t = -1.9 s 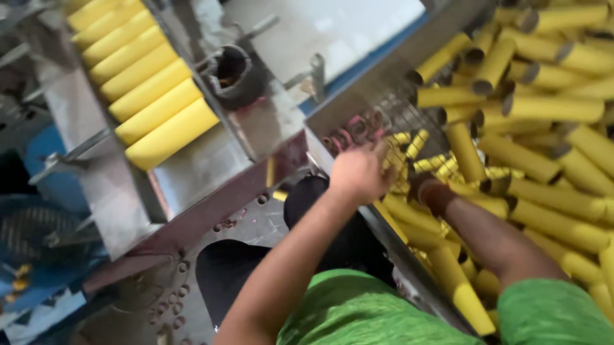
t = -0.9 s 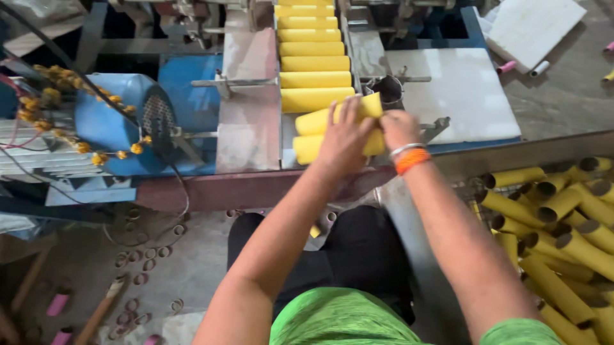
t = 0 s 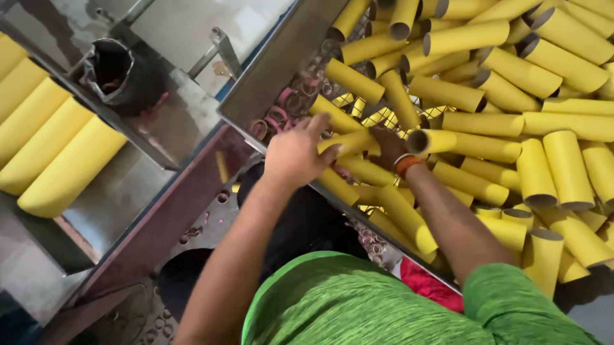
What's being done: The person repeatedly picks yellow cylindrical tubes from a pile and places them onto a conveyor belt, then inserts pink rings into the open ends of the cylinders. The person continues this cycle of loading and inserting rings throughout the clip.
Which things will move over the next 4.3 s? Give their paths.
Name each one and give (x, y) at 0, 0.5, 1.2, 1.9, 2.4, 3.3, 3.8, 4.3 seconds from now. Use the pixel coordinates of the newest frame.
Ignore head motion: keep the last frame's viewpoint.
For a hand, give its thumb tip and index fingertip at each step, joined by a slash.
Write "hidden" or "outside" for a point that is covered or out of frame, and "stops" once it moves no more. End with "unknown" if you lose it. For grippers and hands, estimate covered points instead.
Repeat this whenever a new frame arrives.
yellow cardboard tube: (347, 144) (345, 108) (206, 83) (77, 183) (35, 162) stops
yellow cardboard tube: (338, 117) (327, 118) (148, 208) (92, 212) (59, 183) stops
yellow cardboard tube: (399, 100) (399, 100) hidden hidden (397, 94) (280, 20) (73, 72) (62, 75)
left hand: (335, 149)/(323, 117) (343, 144)/(329, 135) (293, 172)/(206, 95) (179, 184)/(130, 140) (330, 150)/(316, 141) (334, 176)/(323, 150) (330, 183)/(322, 149) (330, 181)/(325, 147)
right hand: (371, 159)/(372, 131) (346, 132)/(358, 119) (310, 47)/outside (321, 82)/(327, 63) (379, 136)/(387, 102) (319, 14)/outside (91, 45)/outside (88, 42)/outside

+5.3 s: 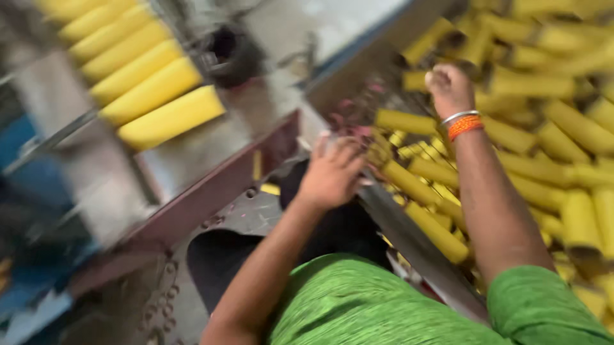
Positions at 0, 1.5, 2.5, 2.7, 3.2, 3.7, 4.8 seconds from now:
yellow cardboard tube: hidden (246, 48) (135, 75) stops
yellow cardboard tube: hidden (280, 79) (150, 99) stops
yellow cardboard tube: hidden hidden (409, 110) (409, 110) (409, 110) (407, 100) (156, 99)
yellow cardboard tube: hidden hidden (413, 143) (413, 143) (413, 143) (402, 131) (191, 132)
left hand: (363, 183)/(366, 155) (308, 131)/(240, 40) (381, 126)/(375, 103) (386, 125)/(378, 106) (384, 127)/(375, 114) (388, 128)/(376, 119) (220, 143)/(180, 70)
right hand: (423, 84)/(428, 76) (299, 32)/(298, 2) (418, 134)/(430, 124) (429, 130)/(449, 115) (443, 133)/(468, 131) (425, 104)/(432, 95) (201, 80)/(204, 84)

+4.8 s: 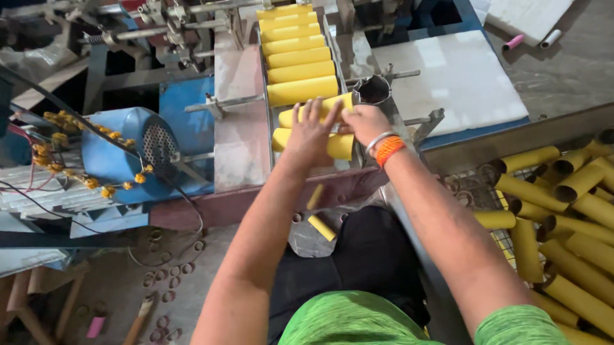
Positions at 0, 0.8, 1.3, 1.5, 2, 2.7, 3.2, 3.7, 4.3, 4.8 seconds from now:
yellow cardboard tube: (317, 110) (312, 119) (301, 80) stops
yellow cardboard tube: (313, 144) (305, 96) stops
yellow cardboard tube: (491, 219) (491, 219) (491, 219) (491, 219) (488, 235) (455, 133) (314, 90) stops
yellow cardboard tube: (480, 278) (480, 278) (480, 278) (480, 278) (489, 261) (459, 167) (307, 135) (322, 104) stops
left hand: (335, 162)/(344, 99) (310, 135)/(310, 109) (398, 190)/(417, 162) (496, 247)/(507, 221) (501, 257)/(497, 238) (436, 194)/(446, 149) (294, 141)/(295, 123) (479, 208)/(488, 183) (496, 213)/(489, 199) (499, 223)/(490, 208)
right hand: (348, 111)/(345, 115) (495, 209)/(496, 199) (517, 246)/(520, 241) (494, 247)/(502, 248) (502, 243)/(520, 218) (507, 147)/(521, 132) (360, 113)/(363, 110) (515, 247)/(525, 245) (477, 230)/(494, 221) (438, 251)/(436, 238)

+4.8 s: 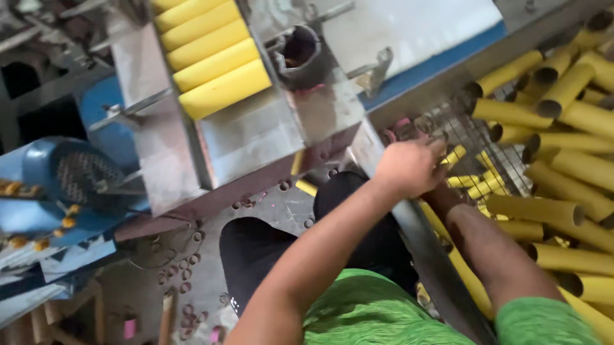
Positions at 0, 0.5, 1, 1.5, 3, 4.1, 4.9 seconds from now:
yellow cardboard tube: hidden (441, 158) (219, 124) (222, 82) stops
yellow cardboard tube: hidden (503, 206) (294, 129) (249, 134) (215, 70) stops
yellow cardboard tube: hidden hidden hidden hidden (431, 164) (208, 72) (208, 72)
yellow cardboard tube: hidden hidden hidden hidden (445, 201) (230, 110) (230, 110)
yellow cardboard tube: hidden hidden hidden hidden hidden (463, 178) (445, 168)
yellow cardboard tube: hidden hidden hidden hidden hidden (483, 225) (446, 190)
left hand: (447, 170)/(438, 155) (419, 186)/(413, 107) (260, 127)/(248, 88) (262, 146)/(249, 108) (418, 147)/(412, 110) (317, 142)/(317, 92) (460, 189)/(462, 160)
right hand: (405, 201)/(404, 187) (499, 146)/(492, 127) (317, 84)/(319, 75) (340, 104)/(345, 100) (464, 167)/(454, 162) (514, 155)/(520, 151) (470, 167)/(478, 161)

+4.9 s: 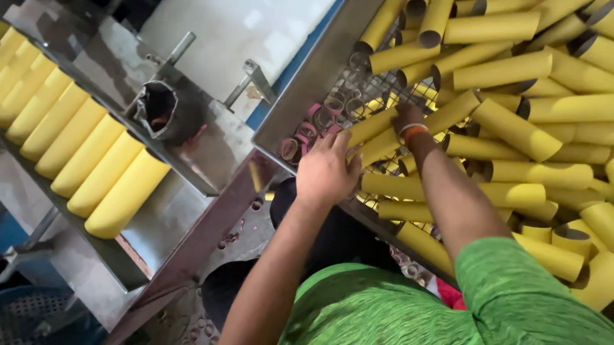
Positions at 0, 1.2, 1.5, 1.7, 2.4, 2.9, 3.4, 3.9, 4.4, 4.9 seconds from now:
yellow cardboard tube: (370, 127) (123, 220) (89, 199) stops
yellow cardboard tube: (378, 148) (144, 241) (114, 217) stops
yellow cardboard tube: (451, 112) (451, 112) (451, 112) (437, 137) (385, 176) (278, 111) (131, 230) (89, 208) stops
yellow cardboard tube: (393, 187) (393, 187) (393, 187) (393, 187) (391, 193) (289, 167) (159, 237) (114, 227) stops
yellow cardboard tube: hidden hidden hidden hidden hidden hidden hidden (428, 177) (419, 165) (397, 126)
yellow cardboard tube: hidden hidden hidden hidden hidden hidden hidden (426, 277) (446, 189) (345, 225)
left hand: (358, 158)/(346, 132) (195, 225)/(151, 203) (341, 192)/(330, 161) (364, 185)/(355, 159) (357, 172)/(345, 159) (293, 213)/(253, 178) (189, 240)/(119, 209) outside/(305, 330) outside/(363, 328) (286, 299)/(281, 306)
right hand: (389, 116)/(393, 107) (306, 119)/(306, 110) (414, 166)/(418, 155) (442, 135)/(452, 122) (412, 150)/(414, 137) (344, 100)/(349, 59) (158, 196)/(161, 192) (449, 145)/(451, 139) (382, 193)/(384, 183) (425, 124)/(414, 110)

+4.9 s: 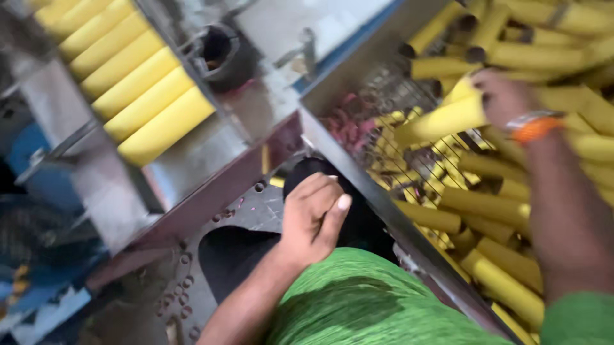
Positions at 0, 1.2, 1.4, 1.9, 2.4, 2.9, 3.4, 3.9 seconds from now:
yellow cardboard tube: (462, 91) (147, 135) stops
yellow cardboard tube: (441, 122) (164, 181) (158, 170) (167, 33) (190, 22) (174, 134) (171, 118) (171, 118)
yellow cardboard tube: hidden hidden hidden hidden hidden hidden (415, 137) (432, 141)
left hand: (347, 198)/(339, 205) (234, 164)/(203, 136) (249, 144)/(204, 120) (190, 151)/(123, 143) (171, 148)/(113, 143) (205, 138)/(169, 110) (279, 136)/(264, 103) (397, 121)/(388, 107)
right hand: (484, 101)/(476, 86) (247, 114)/(229, 99) (245, 139)/(241, 117) outside outside (209, 105)/(207, 96) (419, 103)/(421, 96) (384, 126)/(391, 112)

